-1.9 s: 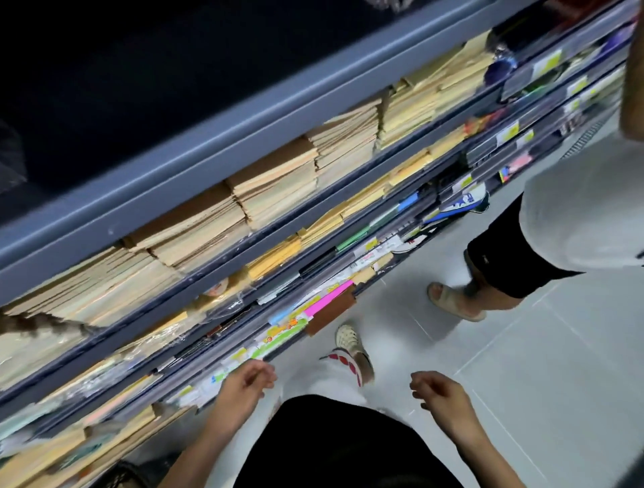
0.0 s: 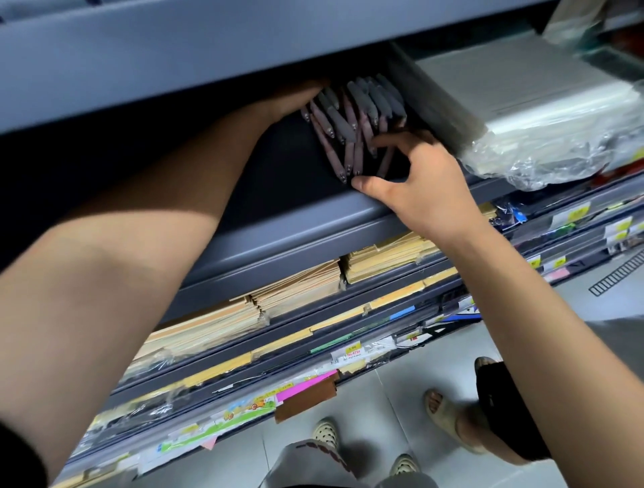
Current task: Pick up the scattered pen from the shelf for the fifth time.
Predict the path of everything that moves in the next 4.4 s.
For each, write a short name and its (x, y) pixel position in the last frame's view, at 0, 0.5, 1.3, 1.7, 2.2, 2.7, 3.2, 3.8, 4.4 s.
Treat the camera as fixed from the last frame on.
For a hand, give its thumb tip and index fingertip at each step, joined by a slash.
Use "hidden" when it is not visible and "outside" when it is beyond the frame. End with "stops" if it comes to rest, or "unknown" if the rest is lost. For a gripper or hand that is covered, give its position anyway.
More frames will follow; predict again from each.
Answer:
bunch of pink and grey pens: hidden (338, 122) (332, 123) (332, 124) (331, 125) (325, 122) (329, 124) stops
right hand: (354, 174)/(370, 138) (332, 168)/(367, 141) (348, 152)/(370, 133) (332, 166)/(360, 134) (324, 170)/(364, 125) (317, 153)/(373, 125) (333, 153)/(364, 123) (322, 152)/(369, 124) (322, 160)/(363, 118)

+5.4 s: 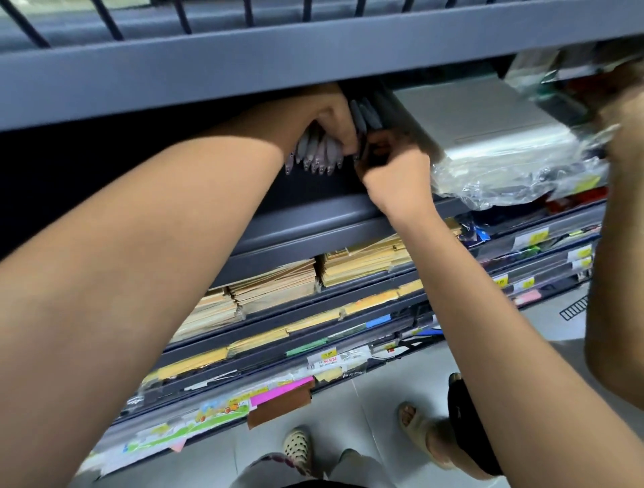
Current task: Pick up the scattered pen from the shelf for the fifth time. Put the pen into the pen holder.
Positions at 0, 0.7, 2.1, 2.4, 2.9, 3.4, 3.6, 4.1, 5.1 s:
bunch of pink and grey pens: (317, 149) (280, 126) (174, 404) outside outside outside outside outside outside
pink pen: (364, 153) (365, 152) (343, 297) (217, 420) outside outside outside outside outside
left hand: (339, 155)/(322, 164) (263, 151)/(265, 153) (213, 429)/(215, 404) outside outside outside outside outside outside
right hand: (363, 166)/(360, 153) (356, 154)/(369, 153) (358, 339)/(336, 327) (243, 461)/(224, 445) outside outside outside outside outside

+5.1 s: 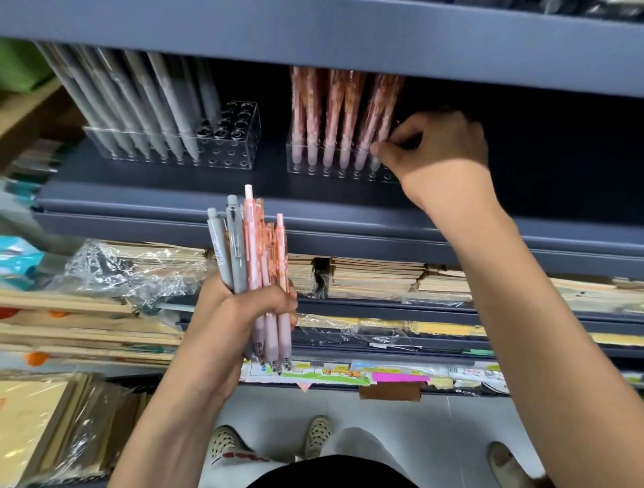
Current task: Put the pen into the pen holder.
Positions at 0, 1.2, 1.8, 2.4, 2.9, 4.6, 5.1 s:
bunch of pink and grey pens: (256, 282) (265, 275) (293, 282) (289, 283) (315, 280) (306, 281) (315, 276)
pink pen: hidden (329, 225) (429, 102) (395, 113) (410, 117) stops
pink pen: hidden hidden hidden hidden hidden (334, 274) (351, 272)
left hand: (292, 306)/(294, 287) (306, 298)/(303, 280) (332, 295)/(332, 276) (322, 299)/(326, 259) (347, 303)/(361, 278) (342, 291)/(356, 279) (349, 292)/(358, 268)
right hand: (374, 134)/(387, 140) (326, 243)/(321, 228) (446, 109)/(429, 108) (411, 102)/(418, 93) (346, 248)/(347, 240) (447, 82)/(441, 78) (355, 247)/(353, 242)

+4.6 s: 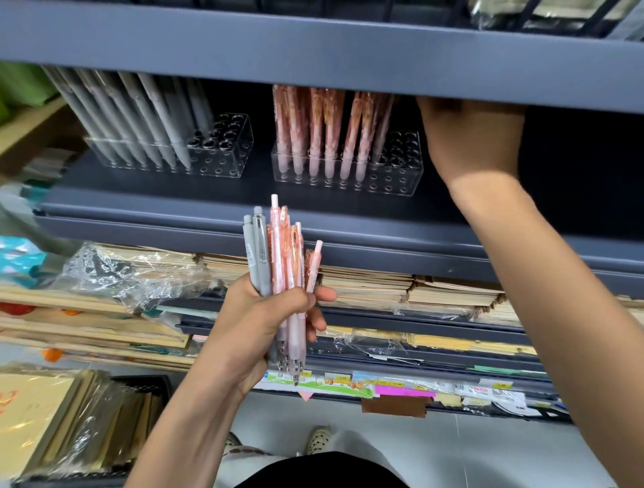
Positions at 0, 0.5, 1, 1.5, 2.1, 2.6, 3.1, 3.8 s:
bunch of pink and grey pens: (280, 288) (290, 283) (279, 283) (262, 294) (250, 296) (274, 291) (261, 290) (253, 295)
pink pen: (311, 282) (327, 280) (458, 127) (394, 125) (381, 132) (381, 132) (381, 132) hidden
pink pen: hidden hidden hidden hidden (285, 299) (329, 280) (433, 128) (386, 138)
left hand: (318, 299)/(328, 288) (323, 300)/(334, 277) (321, 284)/(319, 284) (309, 305)/(303, 289) (306, 307)/(296, 290) (315, 292)/(315, 286) (290, 281)/(287, 278) (295, 294)/(295, 294)
right hand: (425, 93)/(423, 90) (328, 255)/(327, 251) (530, 110)/(531, 103) (430, 92)/(417, 90) (411, 91)/(404, 102) (347, 236)/(338, 239) (492, 114)/(477, 108) (406, 85)/(414, 70)

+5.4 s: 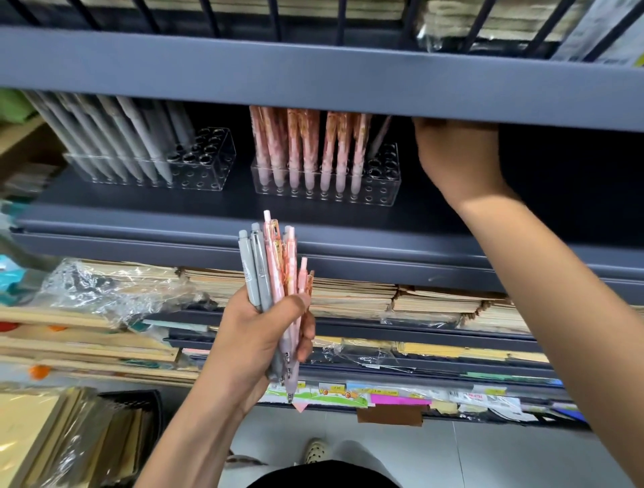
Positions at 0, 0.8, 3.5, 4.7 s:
bunch of pink and grey pens: (275, 304) (281, 302) (255, 313) (262, 307)
pink pen: (301, 302) (316, 308) (369, 145) hidden
pink pen: hidden hidden (302, 300) (387, 144)
left hand: (310, 297)/(310, 284) (328, 301)/(327, 287) (311, 315)/(307, 302) (287, 291)/(285, 295)

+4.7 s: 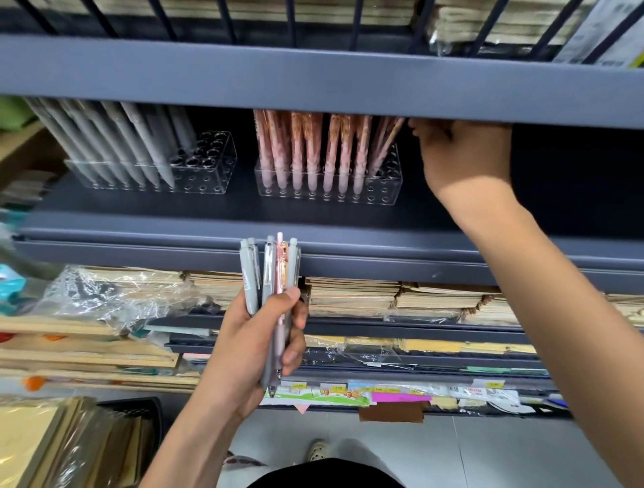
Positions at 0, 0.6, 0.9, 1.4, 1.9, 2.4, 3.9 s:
bunch of pink and grey pens: (272, 308) (266, 314) (279, 311) (299, 315) (294, 321) (290, 312) (269, 303)
pink pen: hidden hidden (293, 301) (309, 303) (321, 306) (344, 262) (380, 156)
grey pen: (292, 282) (287, 287) (308, 288) (328, 290) (322, 295) (315, 299) (308, 287)
left hand: (296, 291)/(294, 295) (277, 304)/(287, 296) (302, 305)/(308, 296) (326, 300)/(319, 318) (334, 309)/(323, 320) (322, 289)/(319, 310) (315, 288)/(313, 294)
right hand: (421, 102)/(417, 97) (400, 104)/(399, 98) (334, 213)/(325, 214) (348, 236)/(343, 236) (331, 263)/(326, 259) (365, 252)/(351, 225) (384, 124)/(394, 131)

